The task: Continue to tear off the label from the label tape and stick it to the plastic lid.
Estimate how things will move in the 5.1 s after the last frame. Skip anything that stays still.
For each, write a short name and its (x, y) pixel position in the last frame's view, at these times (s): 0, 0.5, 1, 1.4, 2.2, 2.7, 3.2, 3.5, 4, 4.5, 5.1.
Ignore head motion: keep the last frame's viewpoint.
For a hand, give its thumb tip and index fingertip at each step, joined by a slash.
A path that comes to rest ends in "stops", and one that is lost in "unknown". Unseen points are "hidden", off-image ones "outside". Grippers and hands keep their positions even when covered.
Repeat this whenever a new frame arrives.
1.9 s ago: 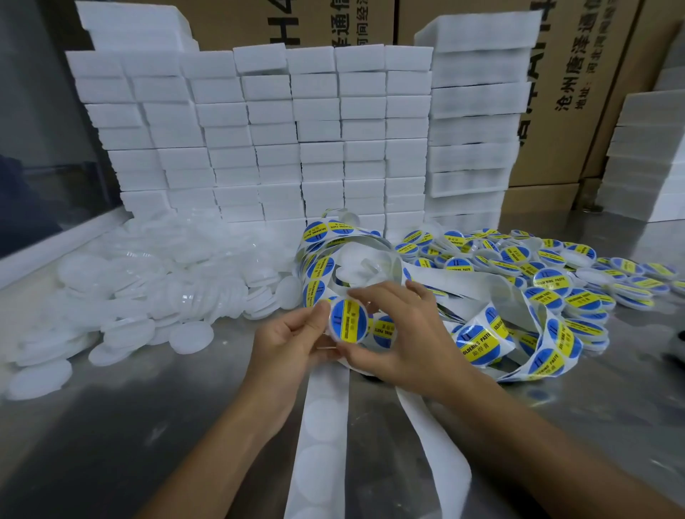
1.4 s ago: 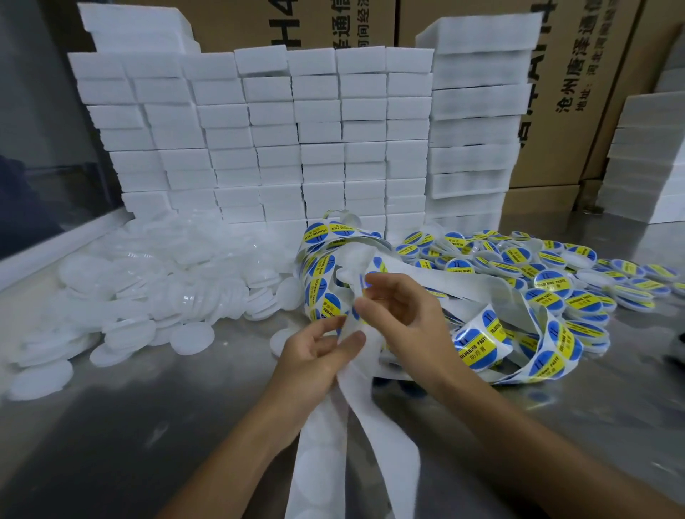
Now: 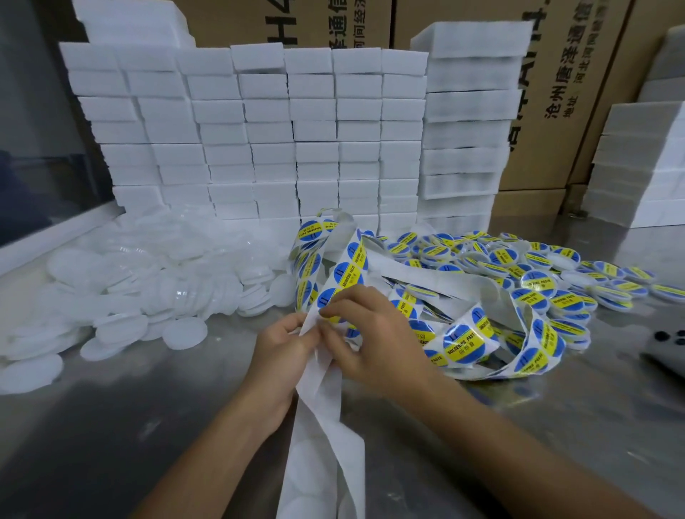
round plastic lid: (278, 337) (278, 337) (278, 337) (284, 337) (298, 308) (316, 312) (327, 316) (329, 316) (335, 316) (341, 306) (353, 326)
round blue and yellow label: (330, 303) (341, 305) (357, 295) (329, 303) (341, 306) (337, 304) (331, 314) (331, 316) (338, 316) (341, 306) (353, 325)
left hand: (329, 325)/(337, 321) (327, 328)/(345, 323) (319, 326)/(302, 329) (287, 326)/(285, 351) (273, 309)/(278, 301) (302, 314)/(300, 306) (316, 319)/(313, 307) (317, 320)/(314, 309) (326, 323)/(320, 309) (320, 315)/(321, 300) (338, 323)/(351, 305)
right hand: (327, 321)/(325, 314) (344, 322)/(341, 321) (373, 286)/(367, 285) (346, 308)/(344, 299) (357, 307)/(356, 297) (348, 309)/(347, 306) (343, 314)/(343, 306) (342, 313)/(344, 305) (345, 313)/(349, 317) (328, 319)/(341, 295) (352, 293)/(371, 320)

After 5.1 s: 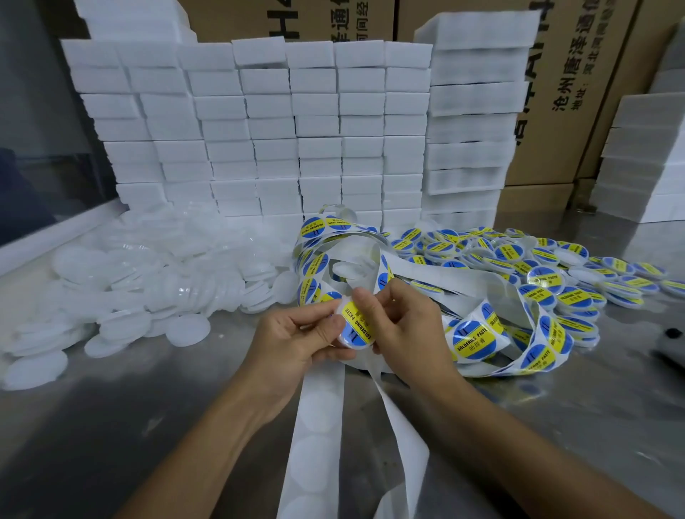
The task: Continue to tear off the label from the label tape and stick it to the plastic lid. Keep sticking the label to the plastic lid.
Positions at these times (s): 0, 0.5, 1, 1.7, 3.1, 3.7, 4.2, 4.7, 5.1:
tape of blue and yellow labels: (423, 291) (423, 291) (423, 291) (423, 291) (400, 301) (409, 294) (407, 289) (394, 286) (380, 306)
round plastic lid: (354, 322) (333, 322) (341, 306) (348, 310) (427, 243) hidden hidden hidden hidden
round blue and yellow label: (355, 322) (333, 322) (342, 306) (349, 310) (427, 243) hidden hidden hidden hidden
round blue and yellow label: hidden hidden hidden hidden (360, 294) (348, 305) (346, 303) (367, 293) (365, 278)
left hand: (341, 320)/(353, 302) (325, 306)/(330, 303) (324, 307)/(322, 303) (326, 303)/(336, 298) (332, 342)/(347, 324) (336, 333)/(348, 325) (336, 330)/(342, 318) (334, 330)/(338, 317) (344, 329)/(322, 342)
right hand: (354, 289)/(374, 317) (338, 312)/(339, 305) (334, 322)/(343, 288) (333, 328)/(340, 291) (417, 239)/(413, 233) (344, 325)/(347, 295) (347, 321)/(350, 312) (377, 297)/(373, 304) (386, 279)/(379, 280)

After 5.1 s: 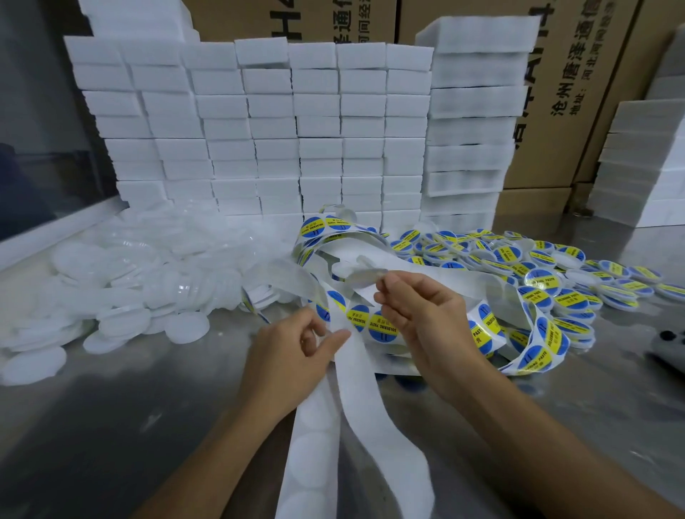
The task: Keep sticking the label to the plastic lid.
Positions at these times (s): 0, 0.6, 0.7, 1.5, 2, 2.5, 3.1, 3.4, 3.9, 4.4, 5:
tape of blue and yellow labels: (380, 305) (414, 296) stops
round plastic lid: (186, 326) (190, 323) (195, 326) (221, 293) (342, 307) (352, 300) (341, 293) (341, 295) (343, 297) (351, 297) (359, 302)
round blue and yellow label: (365, 277) (359, 277) (361, 279) (373, 260) (360, 256) (369, 255) (347, 290) (344, 293) (345, 297) (354, 297) (360, 302)
left hand: (344, 327)/(322, 340) (219, 333)/(196, 334) (217, 334)/(198, 337) (232, 289)/(213, 290) (309, 310)/(324, 306) (340, 309)/(333, 291) (326, 305)/(322, 290) (328, 306)/(322, 293) (334, 309)/(324, 293) (348, 316)/(336, 298) (341, 307)/(341, 291)
right hand: (386, 278)/(379, 279) (375, 284)/(373, 278) (375, 286)/(376, 276) (381, 279)/(382, 268) (353, 298)/(366, 266) (365, 294)/(378, 267) (364, 292)/(363, 287) (361, 295)/(359, 290) (361, 299)/(362, 294) (365, 296)/(376, 294) (371, 287)/(367, 295)

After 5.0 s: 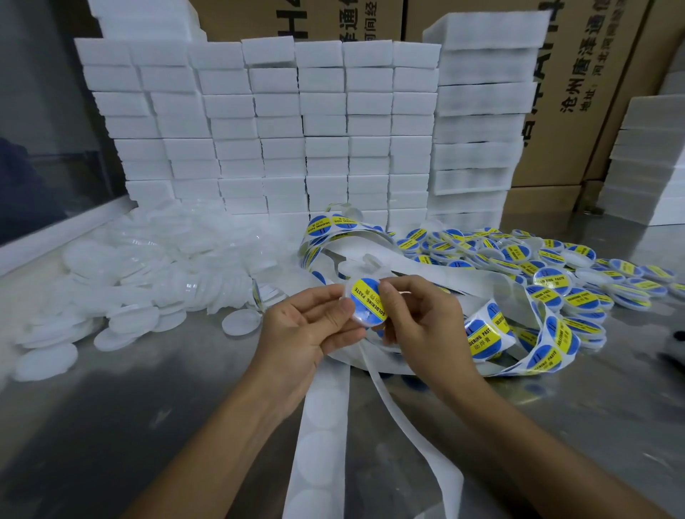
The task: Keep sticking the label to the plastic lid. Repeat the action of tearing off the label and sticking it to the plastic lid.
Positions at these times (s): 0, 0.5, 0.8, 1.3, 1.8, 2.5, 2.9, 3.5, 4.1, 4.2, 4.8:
tape of blue and yellow labels: (421, 294) (421, 294) (421, 294) (421, 294) (421, 294) (421, 294) (404, 302) (413, 295) (412, 297) (412, 297) (414, 291)
round plastic lid: (366, 301) (360, 304) (356, 314) (361, 324) (350, 324) (420, 245) (441, 250) (433, 251) stops
round blue and yellow label: (367, 301) (361, 304) (357, 314) (361, 324) (350, 324) (420, 245) (441, 250) (433, 251) stops
left hand: (348, 305)/(348, 289) (339, 302)/(343, 288) (336, 304)/(343, 294) (347, 296)/(354, 305) (336, 300)/(339, 299) (340, 307)/(324, 318) (355, 319)/(333, 316) (347, 326)/(334, 300) (334, 318)/(340, 295) (333, 318)/(344, 303) (330, 316)/(340, 317)
right hand: (377, 286)/(374, 294) (357, 303)/(369, 291) (367, 297)/(373, 305) (344, 323)/(354, 310) (354, 311)/(355, 297) (399, 257)/(409, 244) (450, 250)/(457, 262) (346, 308)/(340, 315) (331, 320)/(329, 290) (330, 321)/(329, 291) (352, 298)/(352, 303)

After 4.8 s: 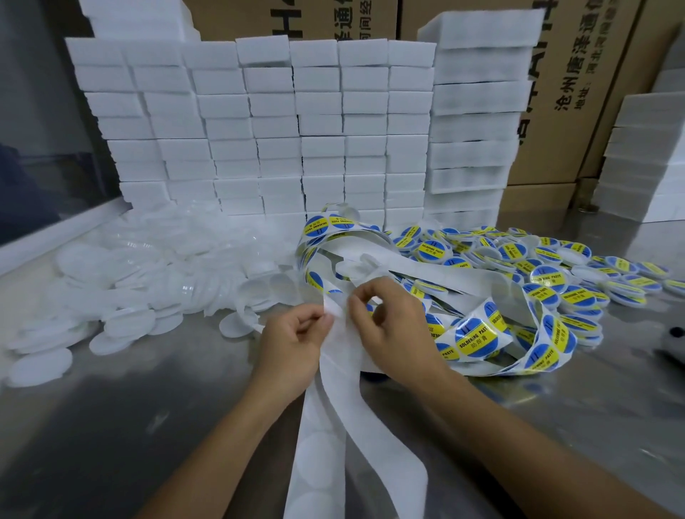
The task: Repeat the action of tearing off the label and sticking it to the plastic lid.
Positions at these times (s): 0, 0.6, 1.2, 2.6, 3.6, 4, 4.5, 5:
round plastic lid: (237, 325) (240, 319) hidden (327, 290) (340, 295) (333, 281) (344, 291) (350, 312)
round blue and yellow label: (340, 291) (352, 271) (365, 270) (331, 288) (343, 294) (334, 281) (345, 289) (350, 312)
left hand: (328, 316)/(339, 318) (232, 322)/(217, 303) (225, 331)/(224, 316) (315, 295)/(313, 285) (330, 304)/(323, 289) (321, 295)/(316, 289) (328, 300)/(331, 298) (345, 311)/(343, 319)
right hand: (350, 298)/(350, 304) (368, 277)/(366, 268) (379, 270)/(384, 261) (349, 281)/(345, 280) (349, 288)/(350, 289) (330, 298)/(342, 267) (338, 291)/(350, 283) (342, 286)/(370, 311)

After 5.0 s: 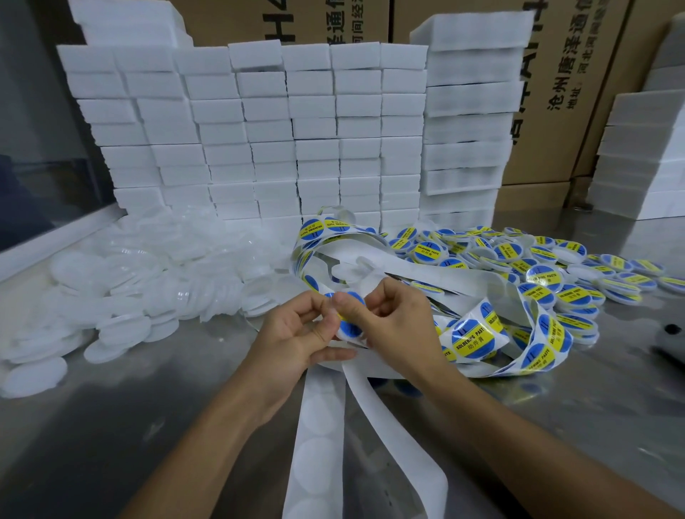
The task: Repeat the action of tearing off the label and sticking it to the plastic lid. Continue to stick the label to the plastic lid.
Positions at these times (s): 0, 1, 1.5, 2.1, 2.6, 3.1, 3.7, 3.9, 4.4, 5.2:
tape of blue and yellow labels: (417, 291) (417, 291) (417, 291) (402, 301) (392, 313) (419, 298) (413, 299) (410, 298) (405, 296) (413, 300)
round plastic lid: (346, 316) (326, 310) (354, 288) (448, 246) hidden hidden hidden hidden hidden hidden
round blue and yellow label: (346, 316) (328, 310) (354, 288) (448, 246) hidden hidden hidden hidden hidden hidden
round blue and yellow label: hidden hidden hidden hidden hidden (336, 287) (326, 300) (326, 301) (351, 272) (317, 314)
left hand: (340, 315)/(339, 323) (314, 306)/(307, 296) (320, 294)/(317, 297) (341, 344)/(346, 322) (319, 337)/(315, 311) (322, 322)/(325, 289) (315, 313)/(318, 295) (315, 310)/(318, 300) (316, 329)/(318, 304) (305, 313)/(307, 313)
right hand: (337, 290)/(366, 314) (320, 326)/(319, 282) (345, 302)/(351, 281) (445, 243)/(455, 256) (357, 266)/(357, 255) (339, 309)/(338, 270) (324, 314)/(324, 290) (328, 305)/(324, 296) (366, 267)/(380, 284) (328, 318)/(320, 306)

